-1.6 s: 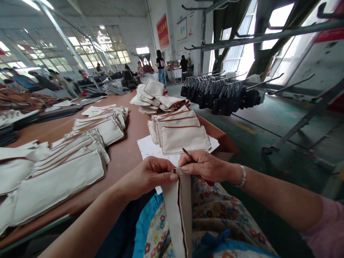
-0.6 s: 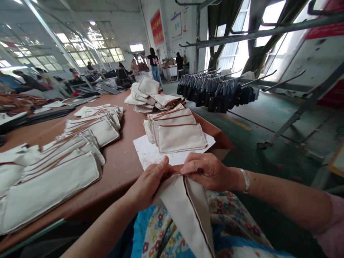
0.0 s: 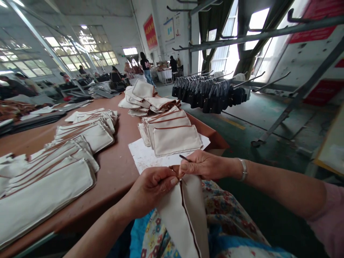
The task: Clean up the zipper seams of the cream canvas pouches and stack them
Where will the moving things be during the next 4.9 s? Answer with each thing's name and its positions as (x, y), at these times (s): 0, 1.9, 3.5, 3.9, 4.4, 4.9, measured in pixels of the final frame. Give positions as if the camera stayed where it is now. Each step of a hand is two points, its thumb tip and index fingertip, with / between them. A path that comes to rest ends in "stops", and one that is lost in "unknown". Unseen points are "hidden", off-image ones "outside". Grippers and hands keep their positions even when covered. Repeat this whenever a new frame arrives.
cream canvas pouch with brown trim: (185, 214) hidden (154, 101) stops
cream canvas pouch with brown trim: (177, 140) (177, 140) (164, 193) (164, 210) (168, 214) (168, 215)
thin metal tool with red handle: (190, 162) hidden (166, 156) (165, 167) (171, 168) (171, 180)
left hand: (179, 179)/(176, 191) (183, 142)/(184, 141) (118, 185)/(110, 190) (147, 188)/(155, 182) (159, 183)/(157, 190) (161, 182)/(159, 188)

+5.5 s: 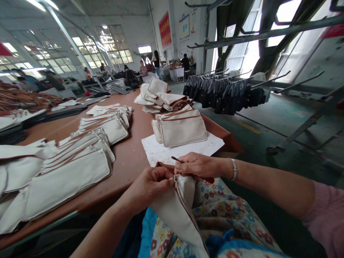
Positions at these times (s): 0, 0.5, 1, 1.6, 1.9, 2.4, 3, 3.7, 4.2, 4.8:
cream canvas pouch with brown trim: (177, 211) (179, 214) (181, 217) (189, 219) (191, 218) (200, 208) (181, 215) (186, 218) (188, 207) (194, 207)
thin metal tool with red handle: (191, 168) (190, 169) (197, 177) (191, 169) (197, 173) (208, 165) (195, 162) (202, 168) (201, 164) (204, 165)
left hand: (178, 182)/(174, 187) (180, 181)/(176, 188) (180, 175)/(176, 190) (182, 184)/(182, 194) (183, 189)/(180, 197) (164, 195)/(166, 200) (159, 201)/(164, 204) (189, 187)/(182, 190) (186, 177)/(184, 184) (191, 173)/(186, 181)
right hand: (175, 172)/(182, 177) (180, 180)/(180, 180) (187, 184)/(184, 186) (182, 183)/(191, 184) (185, 191)/(192, 191) (194, 174)/(199, 178) (181, 180)/(183, 174) (187, 183)/(188, 176) (190, 168)/(191, 171) (188, 170)/(189, 171)

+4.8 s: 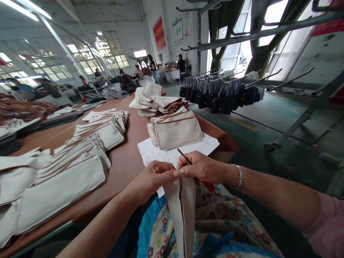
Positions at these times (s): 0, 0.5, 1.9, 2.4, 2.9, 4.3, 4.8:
cream canvas pouch with brown trim: (181, 212) (183, 214) (188, 220) (163, 134) (151, 95) (159, 102) (159, 102)
cream canvas pouch with brown trim: (179, 133) (179, 133) (179, 133) (179, 133) (179, 133) (167, 171) (133, 190)
thin metal tool with red handle: (195, 168) (195, 168) (195, 172) (179, 119) (171, 93) (176, 146) (172, 135)
left hand: (181, 177)/(177, 185) (178, 179)/(176, 187) (177, 180)/(172, 191) (205, 205)/(194, 208) unknown
right hand: (179, 174)/(180, 174) (178, 180)/(180, 174) (179, 184)/(190, 185) unknown

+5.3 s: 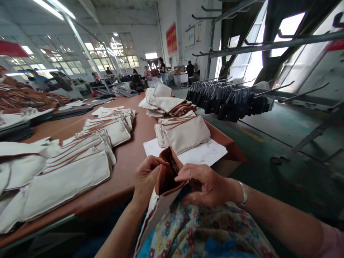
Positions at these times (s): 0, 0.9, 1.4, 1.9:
cream canvas pouch with brown trim: (161, 201) (199, 202) (198, 208) (199, 209)
thin metal tool with red handle: (195, 184) (211, 174) (208, 186) (207, 176)
left hand: (164, 166)/(163, 170) (195, 194)/(191, 195) (199, 196)/(194, 196) (201, 194)/(197, 198)
right hand: (187, 200)/(179, 184) (208, 181)/(204, 177) (202, 190)/(198, 192) (204, 186)/(204, 189)

